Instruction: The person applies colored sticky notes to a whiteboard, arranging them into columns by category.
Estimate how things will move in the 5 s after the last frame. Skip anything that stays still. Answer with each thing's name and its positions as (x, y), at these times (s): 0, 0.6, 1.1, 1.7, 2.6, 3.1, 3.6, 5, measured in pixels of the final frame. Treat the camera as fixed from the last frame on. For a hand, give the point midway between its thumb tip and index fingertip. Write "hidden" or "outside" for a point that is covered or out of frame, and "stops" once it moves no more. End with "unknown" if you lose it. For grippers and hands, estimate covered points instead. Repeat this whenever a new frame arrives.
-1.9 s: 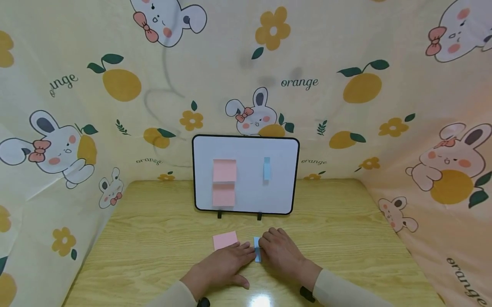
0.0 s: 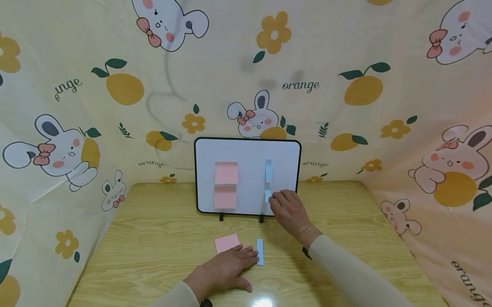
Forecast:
right hand: (277, 200) (277, 198) (276, 200) (272, 207) (274, 213) (275, 215) stops

